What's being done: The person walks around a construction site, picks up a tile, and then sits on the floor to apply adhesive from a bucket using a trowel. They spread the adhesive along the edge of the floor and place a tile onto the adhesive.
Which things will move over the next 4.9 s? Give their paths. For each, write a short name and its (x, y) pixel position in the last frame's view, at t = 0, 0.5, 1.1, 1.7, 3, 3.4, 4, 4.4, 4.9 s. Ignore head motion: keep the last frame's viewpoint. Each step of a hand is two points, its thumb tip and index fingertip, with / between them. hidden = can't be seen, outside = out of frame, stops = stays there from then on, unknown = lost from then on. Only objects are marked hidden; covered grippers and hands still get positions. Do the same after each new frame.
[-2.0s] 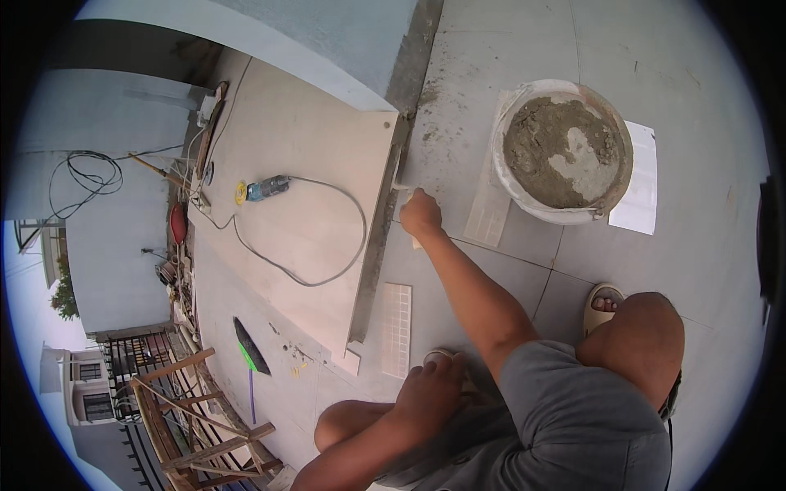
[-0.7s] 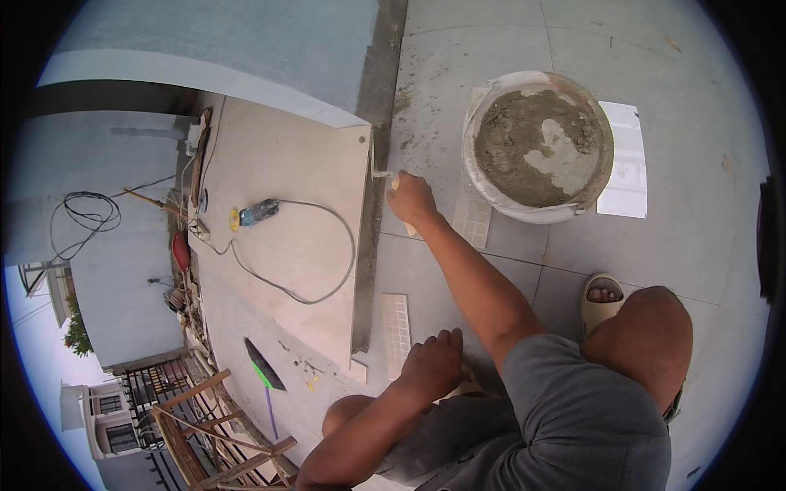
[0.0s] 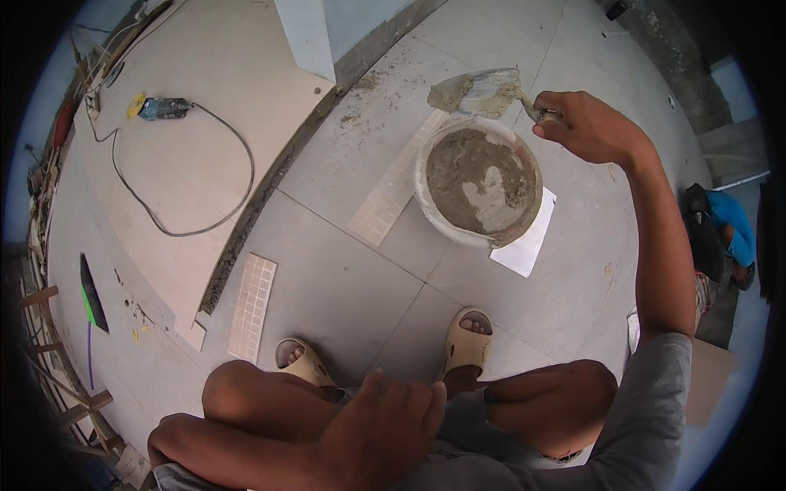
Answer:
metal trowel with wooden handle: (501, 96) (503, 174) (488, 160) (515, 167) (517, 150) (356, 126) (313, 112) (349, 122) (354, 86)
left hand: (403, 420)/(416, 387) (391, 423)/(399, 384) (392, 427)/(399, 375) (385, 423)/(390, 390) (382, 437)/(394, 401) (374, 438)/(376, 401) (355, 448)/(355, 411) (361, 445)/(363, 408) (356, 425)/(359, 389)
right hand: (534, 129)/(539, 119) (521, 194)/(528, 191) (501, 187)/(506, 179) (532, 206)/(538, 188) (528, 192)/(532, 180) (393, 153)/(390, 137) (341, 118)/(340, 115) (378, 126)/(377, 118) (402, 110)/(399, 96)

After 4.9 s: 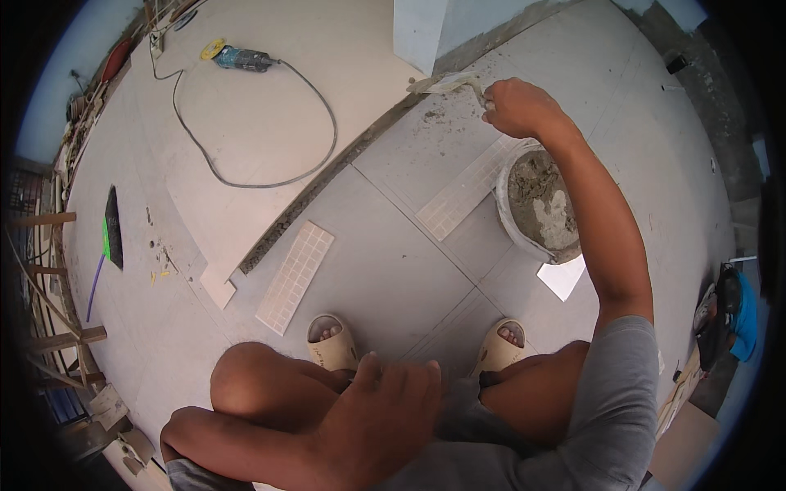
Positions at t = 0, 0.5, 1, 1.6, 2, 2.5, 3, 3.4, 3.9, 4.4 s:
metal trowel with wooden handle: (462, 83) (591, 218) (563, 211) (555, 213) (518, 172) (393, 151) (400, 117) (449, 129) (399, 114) (579, 206)
left hand: (413, 409)/(425, 371) (428, 417)/(446, 376) (441, 412)/(455, 377) (454, 409)/(469, 367) (447, 413)/(451, 390) (421, 432)/(437, 390) (419, 433)/(437, 391) (446, 424)/(465, 384) (437, 397)/(448, 360) (446, 413)/(457, 376)
right hand: (502, 118)/(500, 105) (616, 240)/(617, 227) (594, 223)/(590, 217) (577, 233)/(577, 215) (545, 209)/(544, 187) (413, 174)/(422, 168) (430, 142)/(446, 138) (486, 160)/(487, 149) (438, 134)/(438, 131) (615, 215)/(610, 203)

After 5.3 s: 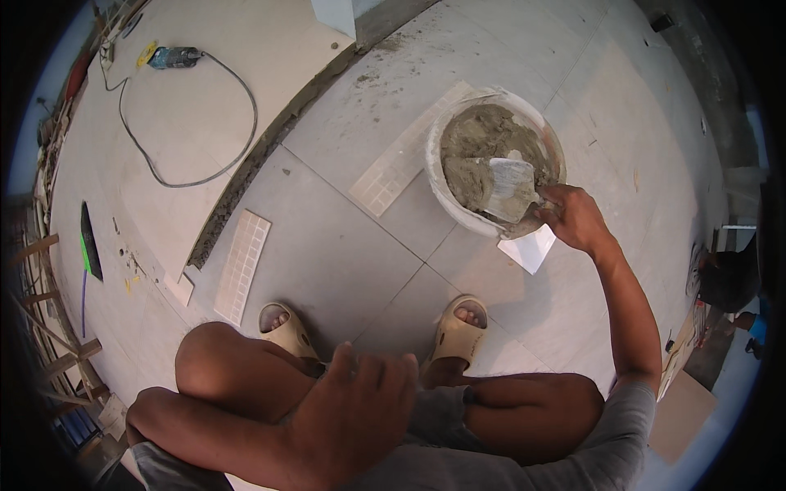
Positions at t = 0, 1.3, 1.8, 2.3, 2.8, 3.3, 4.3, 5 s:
metal trowel with wooden handle: (517, 191) (387, 128) (308, 179) (253, 181) (237, 182) (265, 146) (557, 224) (542, 201)
angle grinder power cord: (183, 185) (150, 222) (144, 224) (151, 223) stops
left hand: (387, 404)/(400, 363) (178, 208)/(174, 208) (182, 211)/(174, 205) (176, 212)/(169, 209) (174, 215)/(167, 211) (171, 214)/(166, 213) (401, 308)/(400, 285) (424, 390)/(425, 355)
right hand: (539, 211)/(539, 193) (412, 173)/(423, 157) (316, 222)/(325, 211) (251, 219)/(264, 212) (233, 208)/(244, 208) (303, 187)/(312, 160) (583, 247)/(583, 263) (566, 248)/(570, 258)

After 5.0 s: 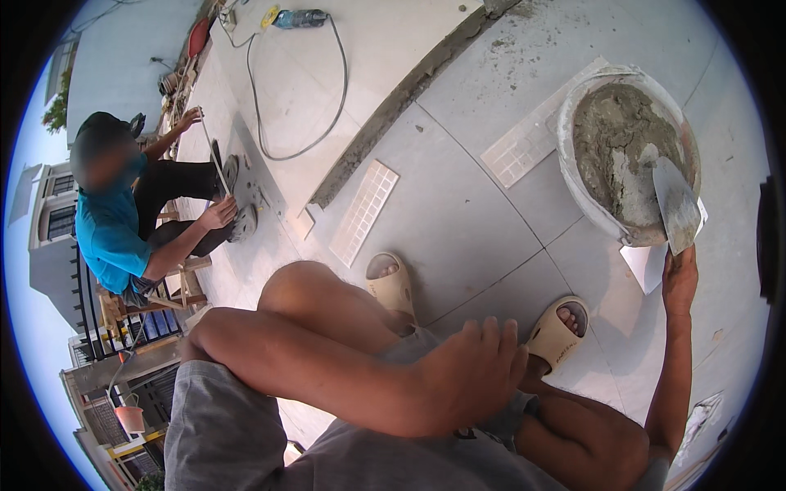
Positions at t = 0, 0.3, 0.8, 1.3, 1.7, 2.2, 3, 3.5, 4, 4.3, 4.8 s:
metal trowel with wooden handle: (677, 215) (685, 246) (718, 238) (701, 209) (688, 218) (682, 205) (668, 139) (684, 171) (699, 172) (685, 185) (669, 164)
left hand: (493, 380)/(510, 344) (487, 375)/(502, 340) (457, 392)/(484, 356) (455, 387)/(486, 346) (452, 382)/(483, 340) (449, 383)/(478, 343) (452, 369)/(485, 340) (449, 376)/(483, 336) (453, 374)/(485, 344) stops
right hand: (687, 278)/(688, 292) (690, 278)/(693, 288) (719, 299)/(729, 298) (724, 265)/(731, 260) (720, 267)/(725, 258) (716, 256)/(719, 247) (699, 191)/(703, 178) (714, 214)/(719, 203) (717, 214)/(722, 222) (707, 220)/(710, 230) (689, 207)/(696, 219)

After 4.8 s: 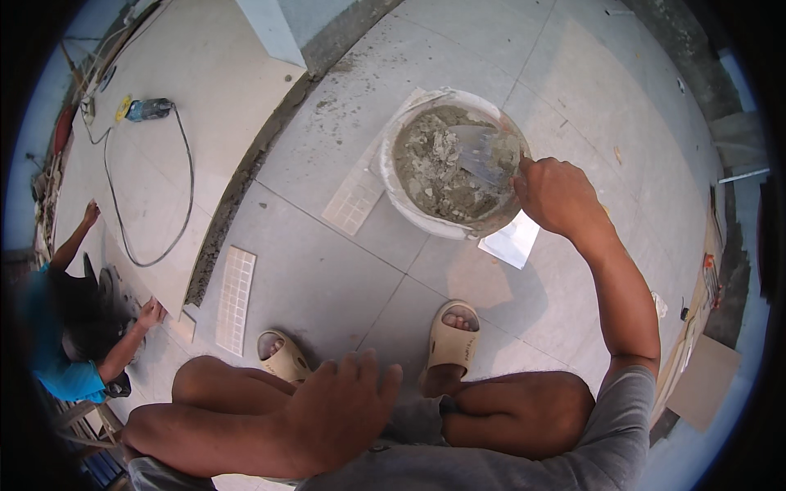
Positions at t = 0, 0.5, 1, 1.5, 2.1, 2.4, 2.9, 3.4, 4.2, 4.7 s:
metal trowel with wooden handle: (496, 157) (518, 141) (519, 175) (488, 187) (501, 153) (513, 140) (513, 119) (506, 113) (483, 100) (514, 165)
left hand: (372, 406)/(386, 370) (373, 412)/(382, 369) (371, 406)/(385, 368) (372, 404)/(385, 367) (368, 403)/(380, 368) (371, 414)/(382, 371) (374, 398)/(384, 366) (382, 397)/(381, 375) (383, 436)/(394, 400) (392, 450)/(392, 414)
right hand: (526, 183)/(537, 188) (554, 169)/(554, 167) (561, 191)/(561, 191) (518, 190)/(530, 192) (527, 171)/(537, 175) (550, 158)/(555, 158) (539, 151)/(541, 150) (530, 145)/(532, 147) (523, 118)/(523, 117) (548, 173)/(546, 168)

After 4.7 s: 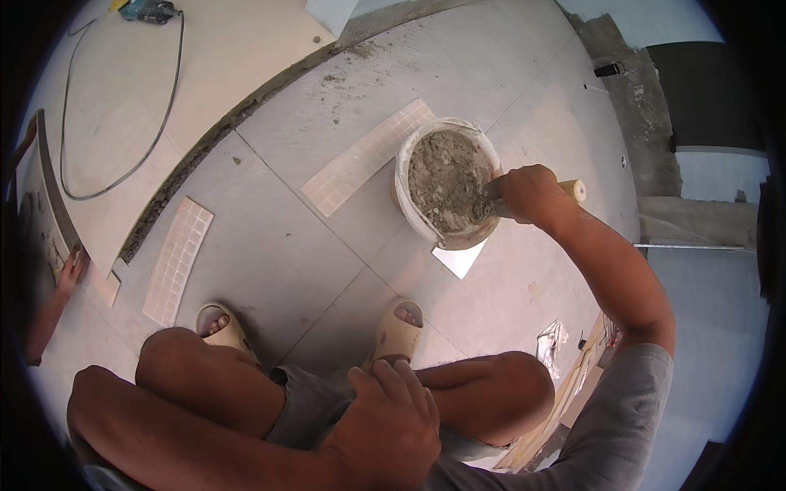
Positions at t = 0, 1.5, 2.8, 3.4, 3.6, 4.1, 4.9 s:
metal trowel with wooden handle: (495, 193) (486, 209) (480, 205) (485, 191) (491, 186) (498, 181) (495, 173)
left hand: (414, 428)/(408, 393) (375, 384)/(387, 348) (365, 384)/(379, 349) (358, 382)/(369, 352) (362, 381)/(375, 349) (366, 389)/(371, 350) (362, 374)/(374, 340)
right hand: (521, 207)/(519, 202) (506, 202)/(521, 199) (502, 202)/(511, 193) (504, 193)/(523, 196) (511, 194)/(528, 197) (524, 184)/(534, 177) (503, 213)/(505, 214)

